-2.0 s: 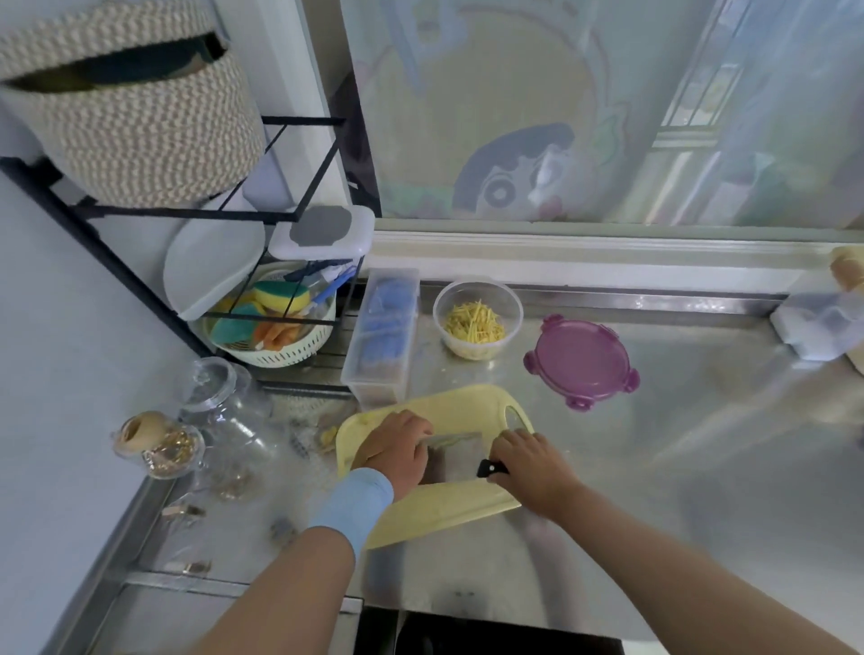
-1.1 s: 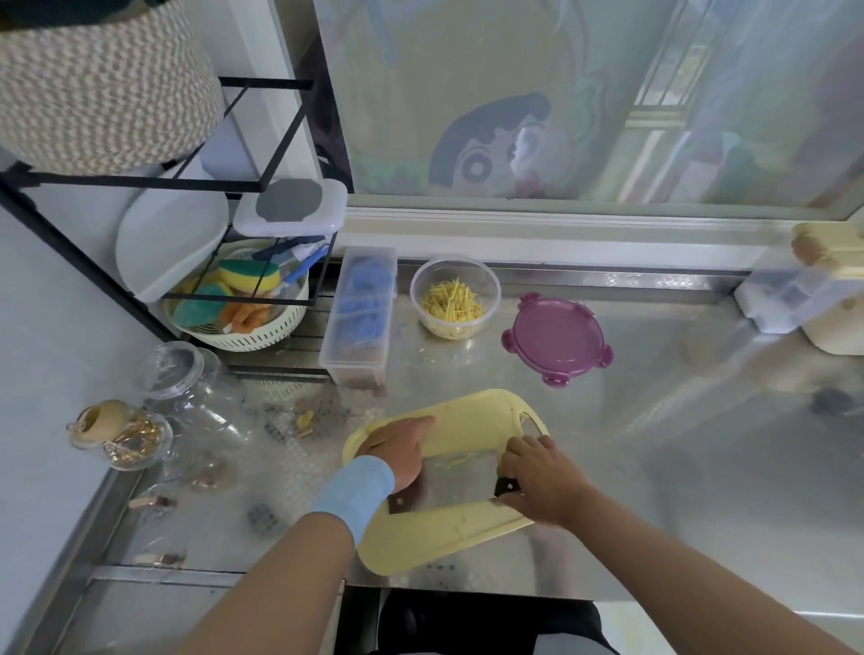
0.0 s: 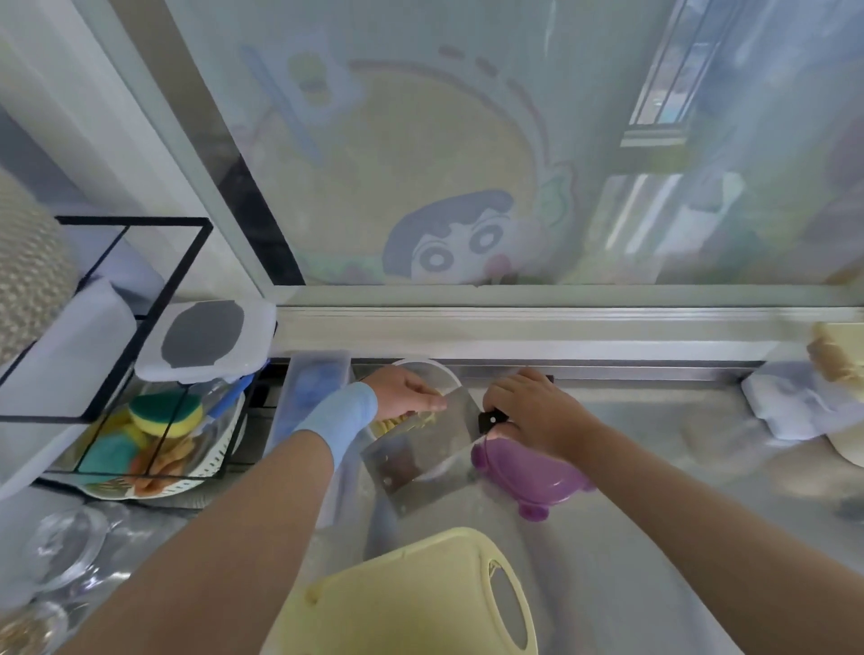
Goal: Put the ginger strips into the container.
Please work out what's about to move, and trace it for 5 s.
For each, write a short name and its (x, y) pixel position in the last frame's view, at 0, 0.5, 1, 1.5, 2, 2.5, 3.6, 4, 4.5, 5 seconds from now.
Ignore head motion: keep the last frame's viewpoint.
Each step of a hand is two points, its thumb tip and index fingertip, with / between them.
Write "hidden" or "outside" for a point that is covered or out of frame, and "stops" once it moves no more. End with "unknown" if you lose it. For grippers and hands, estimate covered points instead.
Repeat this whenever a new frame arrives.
cleaver with black handle: (443, 443) (467, 399) (465, 406) (453, 421) (426, 549) (428, 624) stops
bunch of ginger strips: (402, 423) (416, 389) (414, 385) (412, 439) stops
clear round container: (423, 389) (423, 389) (423, 389) (423, 389) (423, 389) (423, 389) (423, 389) (423, 389) (436, 437) (436, 450)
purple round lid: (533, 466) (533, 466) (533, 466) (533, 466) (533, 466) (533, 466) (483, 433) (410, 410) (438, 433) (438, 444)
left hand: (448, 403)/(439, 404) (429, 382)/(428, 382) (412, 387)/(409, 372) (399, 381)/(404, 379) (389, 500)/(387, 514) (441, 505)/(453, 492) (442, 413)/(444, 418) (353, 418)/(360, 410) (392, 418)/(394, 399) (388, 442)/(395, 452)
right hand: (492, 427)/(495, 418) (505, 404)/(512, 391) (503, 410)/(511, 398) (495, 420)/(503, 415) (474, 543)/(492, 548) (472, 585)/(470, 565) (516, 415)/(520, 372) (439, 387)/(438, 351) (478, 398)/(472, 385) (475, 429)/(483, 396)

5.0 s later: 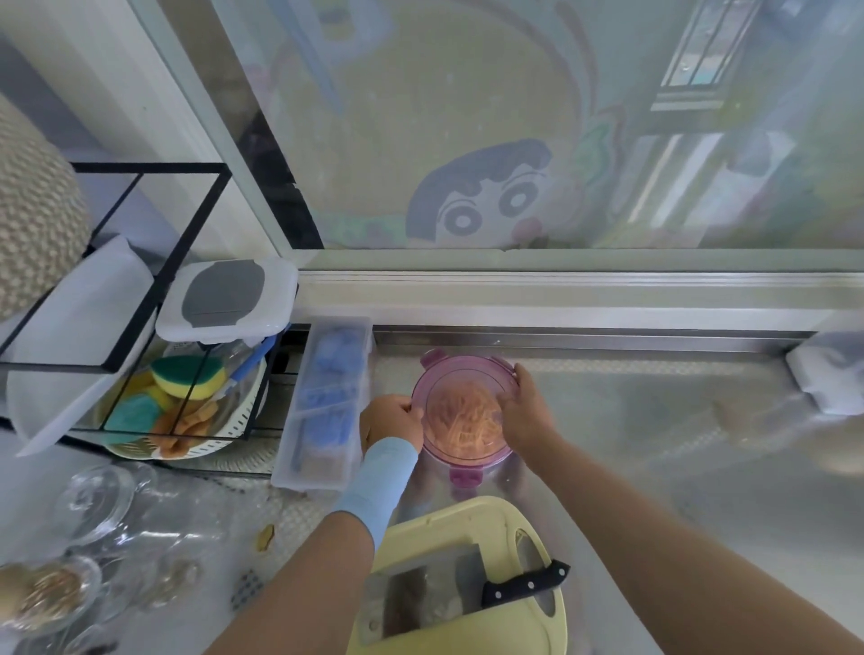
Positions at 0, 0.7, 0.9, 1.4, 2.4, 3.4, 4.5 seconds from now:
cleaver with black handle: (456, 590) (456, 590) (456, 590) (456, 590) (456, 590) (467, 497) (505, 365)
bunch of ginger strips: (463, 419) (463, 419) (463, 419) (463, 419) (483, 398) (494, 392) (494, 392)
clear round container: (464, 416) (466, 419) (466, 419) (466, 419) (498, 388) stops
purple round lid: (466, 411) (469, 410) (469, 410) (480, 414) (500, 372) stops
left hand: (413, 408)/(420, 418) (420, 409)/(408, 423) (465, 441)/(439, 399) (469, 467)/(456, 406) (432, 418)/(425, 388) (420, 509)/(427, 492) (392, 476)/(404, 474)
right hand: (502, 397)/(510, 364) (494, 394)/(498, 356) (486, 389)/(467, 336) (454, 400)/(441, 347) (467, 425)/(473, 362) (523, 517)/(509, 492) (460, 442)/(445, 429)

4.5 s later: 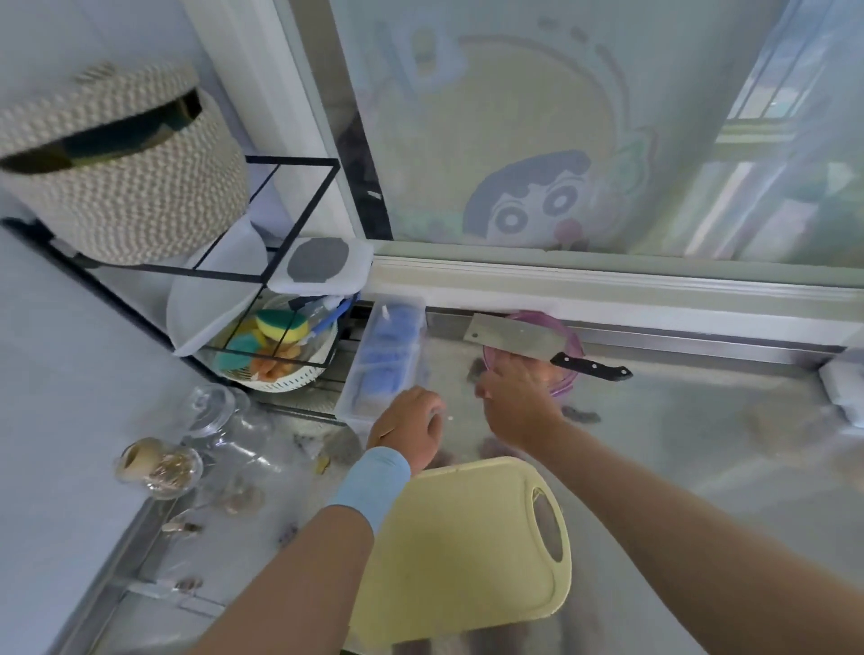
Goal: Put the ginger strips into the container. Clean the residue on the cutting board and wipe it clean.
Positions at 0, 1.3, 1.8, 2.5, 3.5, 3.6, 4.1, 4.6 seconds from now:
yellow cutting board: (459, 550) (459, 550) (465, 544) outside outside outside outside outside
ginger peel scraps: (323, 462) (323, 462) (323, 462) hidden hidden hidden outside hidden
left hand: (433, 414)/(442, 415) (379, 516)/(393, 519) (399, 542)/(385, 486) outside/(462, 645) outside outside outside outside
right hand: (491, 396)/(480, 386) (421, 513)/(412, 500) (478, 589)/(472, 480) outside outside outside outside outside

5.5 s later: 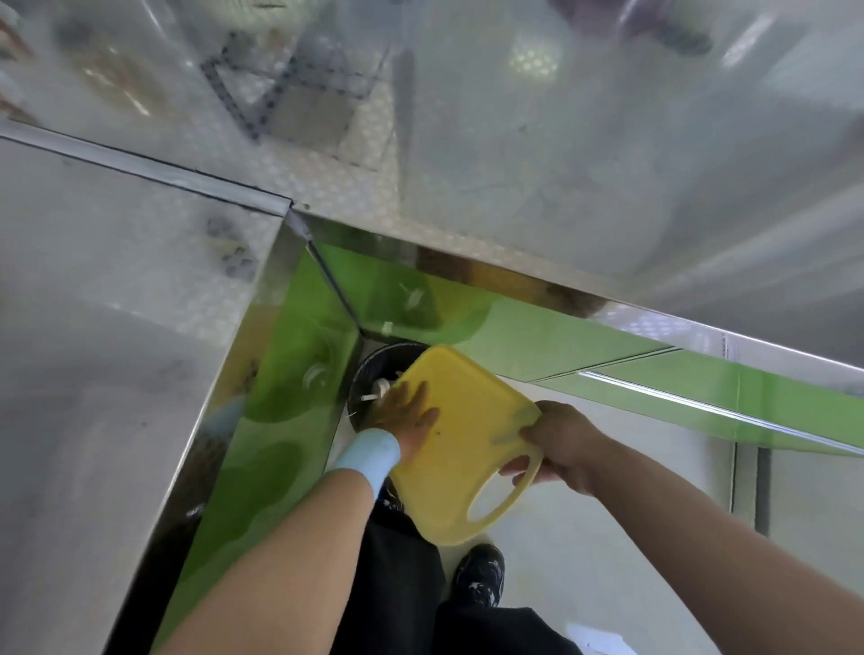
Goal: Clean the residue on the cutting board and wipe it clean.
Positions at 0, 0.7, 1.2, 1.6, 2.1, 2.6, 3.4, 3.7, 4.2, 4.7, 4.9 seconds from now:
yellow cutting board: (459, 443) (594, 504) (616, 193) (590, 110) outside stops
left hand: (431, 412)/(419, 382) (511, 353)/(511, 298) (529, 152)/(543, 74) (538, 104)/(521, 36) outside unknown
right hand: (535, 436)/(511, 429) (775, 387)/(699, 339) (789, 111)/(758, 56) (644, 114)/(686, 35) outside unknown

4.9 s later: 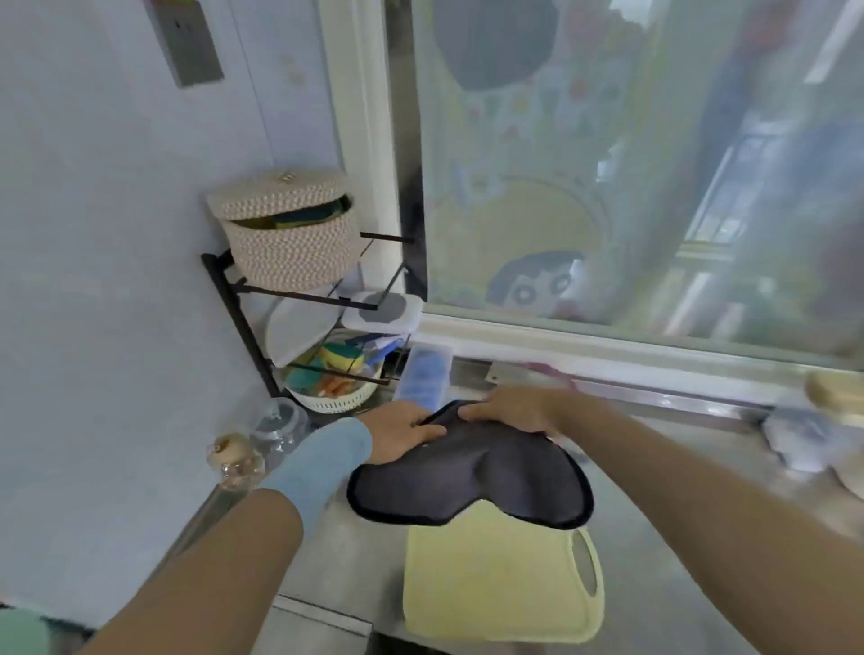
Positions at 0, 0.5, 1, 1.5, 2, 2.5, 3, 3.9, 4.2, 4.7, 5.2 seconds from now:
yellow cutting board: (502, 574) (502, 574) (518, 557) (505, 646) outside outside outside outside outside outside (593, 623)
gray and yellow cloth: (473, 470) (491, 561) (476, 561) (488, 609) outside outside outside outside outside (399, 650) (459, 622)
left hand: (448, 424)/(430, 443) (521, 551)/(525, 525) (531, 556)/(519, 523) (548, 642)/(560, 601) outside outside outside outside outside (417, 603)/(407, 620) (505, 564)/(481, 592)
right hand: (453, 411)/(469, 433) (550, 552)/(536, 532) (590, 555)/(575, 515) (572, 608)/(562, 588) outside outside outside outside outside/(597, 617) (646, 621)/(624, 605) (608, 600)/(621, 549)

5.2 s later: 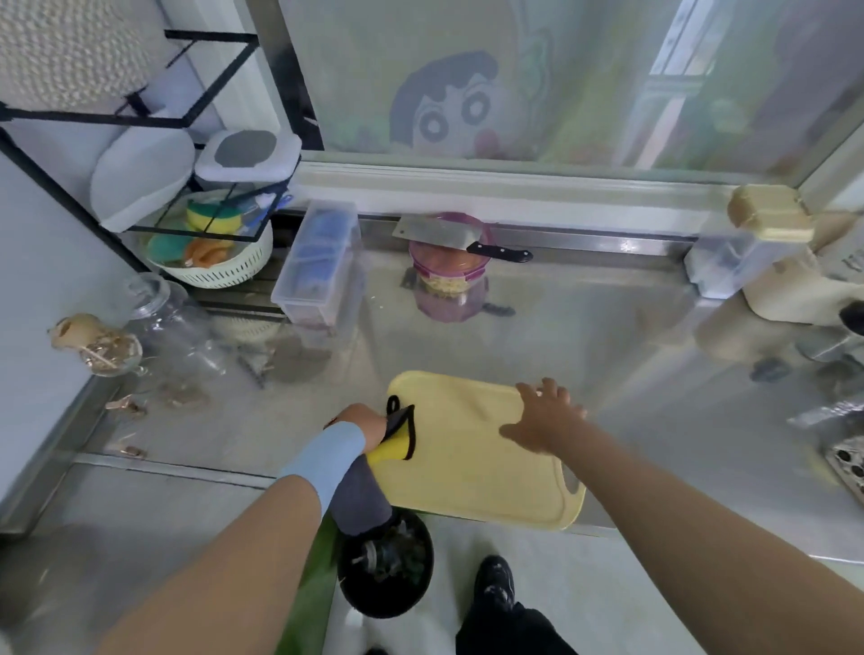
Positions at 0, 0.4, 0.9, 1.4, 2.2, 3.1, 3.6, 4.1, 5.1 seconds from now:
yellow cutting board: (475, 450) (497, 406) stops
gray and yellow cloth: (371, 466) (395, 443) (291, 414) (213, 368) (313, 416) (391, 286) (367, 382) (417, 322) (341, 532)
left hand: (401, 411)/(372, 437) (401, 395)/(393, 404) (290, 401)/(283, 382) (180, 372)/(171, 343) (296, 411)/(307, 409) (387, 287)/(388, 280) (361, 365)/(371, 370) (392, 320)/(395, 318) (308, 521)/(324, 515)
right hand: (501, 429)/(521, 385) (459, 423)/(448, 398) (316, 377)/(306, 382) (235, 334)/(218, 311) (342, 407)/(333, 406) (406, 309)/(400, 291) (400, 383)/(380, 379) (449, 331)/(439, 317) (385, 526)/(375, 516)

